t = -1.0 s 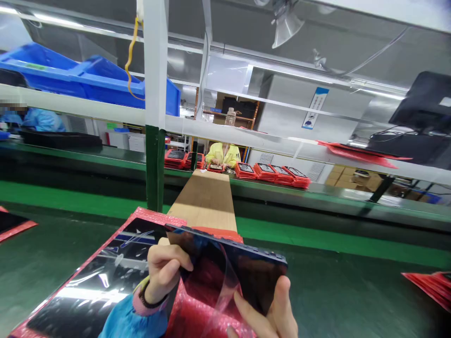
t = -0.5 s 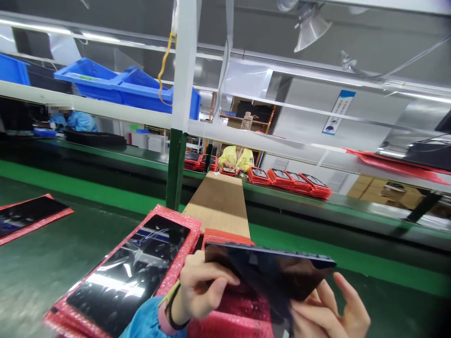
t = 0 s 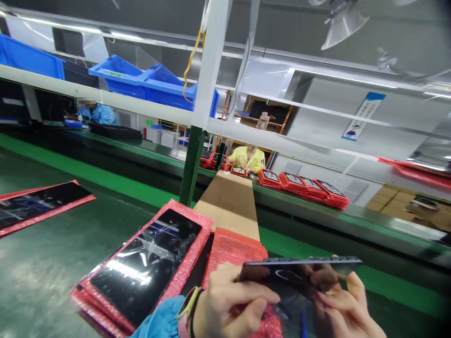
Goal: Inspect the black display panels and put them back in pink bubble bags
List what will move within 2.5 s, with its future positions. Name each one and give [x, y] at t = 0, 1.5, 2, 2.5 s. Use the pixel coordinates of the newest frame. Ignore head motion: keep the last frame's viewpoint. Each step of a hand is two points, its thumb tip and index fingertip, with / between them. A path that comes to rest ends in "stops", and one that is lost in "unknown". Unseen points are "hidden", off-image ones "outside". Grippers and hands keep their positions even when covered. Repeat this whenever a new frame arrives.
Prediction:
black display panel: [296, 286] hidden [265, 286] [262, 290]
left hand: [267, 302]/[278, 302] [262, 285]/[257, 226] [239, 232]/[242, 216] [234, 227]/[236, 213]

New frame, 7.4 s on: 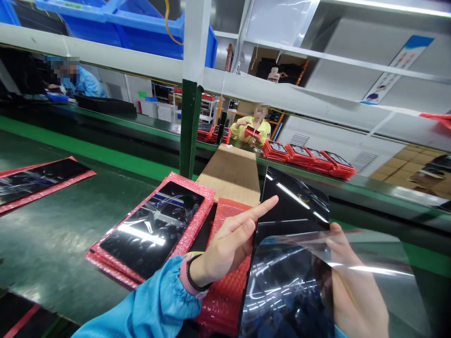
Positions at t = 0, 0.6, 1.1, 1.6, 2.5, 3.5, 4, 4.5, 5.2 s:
black display panel: [290, 258] [291, 259] [294, 256] [278, 255] [245, 227] [247, 225] [245, 224] [242, 222] [257, 216]
left hand: [255, 218]/[276, 199] [258, 223]/[267, 191] [264, 250]/[268, 189] [255, 246]/[270, 197] [220, 203]/[214, 178] [226, 207]/[218, 177] [221, 206]/[215, 178] [220, 203]/[218, 176] [232, 205]/[225, 177]

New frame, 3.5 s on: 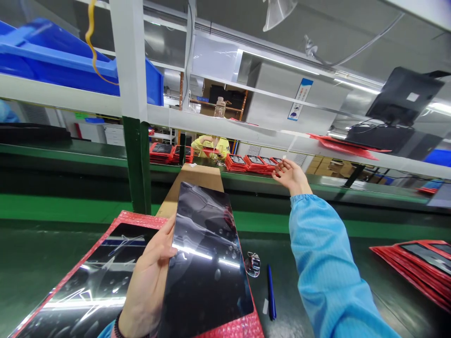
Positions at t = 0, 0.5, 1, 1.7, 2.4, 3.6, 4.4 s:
black display panel: [206, 255] [205, 254] [202, 253] [211, 246] [186, 243] [208, 291] [212, 293]
pink bubble bag: [238, 326] [238, 326] [238, 326] [238, 326] [238, 326] [238, 326] [217, 305]
left hand: [180, 246]/[174, 210] [177, 244]/[171, 211] [175, 242]/[174, 209] [187, 241]/[178, 211] [175, 248]/[166, 217] [187, 266]/[190, 253] [181, 271]/[172, 252]

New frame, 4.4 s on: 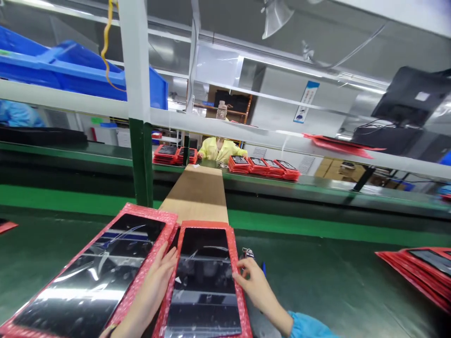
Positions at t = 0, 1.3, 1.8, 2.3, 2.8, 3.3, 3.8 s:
black display panel: [204, 280] hidden hidden [342, 139] stops
pink bubble bag: [204, 284] outside [362, 161] [342, 143] stops
white sticker strip: [284, 146] [284, 146] [284, 146] [284, 146] [287, 144] [290, 143] [336, 126]
left hand: [176, 256]/[170, 241] [387, 256]/[411, 265] unknown
right hand: [232, 272]/[236, 269] [285, 263]/[282, 269] [306, 257]/[294, 250] [310, 256]/[298, 253] [289, 165]/[289, 166] [293, 150]/[293, 155] [383, 123]/[382, 125]

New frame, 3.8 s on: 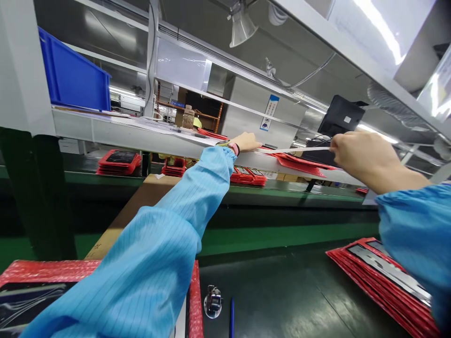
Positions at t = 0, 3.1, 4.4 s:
black display panel: [182, 319] [182, 319] outside
white sticker strip: [296, 149] [267, 221] [241, 215]
left hand: [263, 149]/[255, 151] [246, 150]/[261, 150] outside
right hand: [334, 151]/[333, 152] [294, 312]/[269, 298] outside

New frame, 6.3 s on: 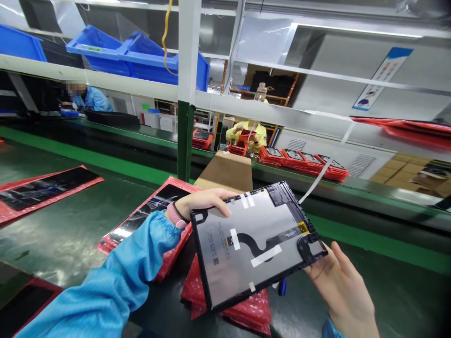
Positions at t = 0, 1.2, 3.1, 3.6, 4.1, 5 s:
black display panel: [254, 242] [247, 268] [283, 198] [266, 191] [261, 193] [255, 192]
left hand: [232, 218]/[251, 206] [228, 206]/[245, 206] [221, 174]/[224, 175] [210, 170]/[213, 171] [207, 171]/[209, 171] [201, 170]/[202, 169]
right hand: [328, 239]/[315, 239] [264, 285]/[247, 272] [265, 230]/[261, 247] unknown

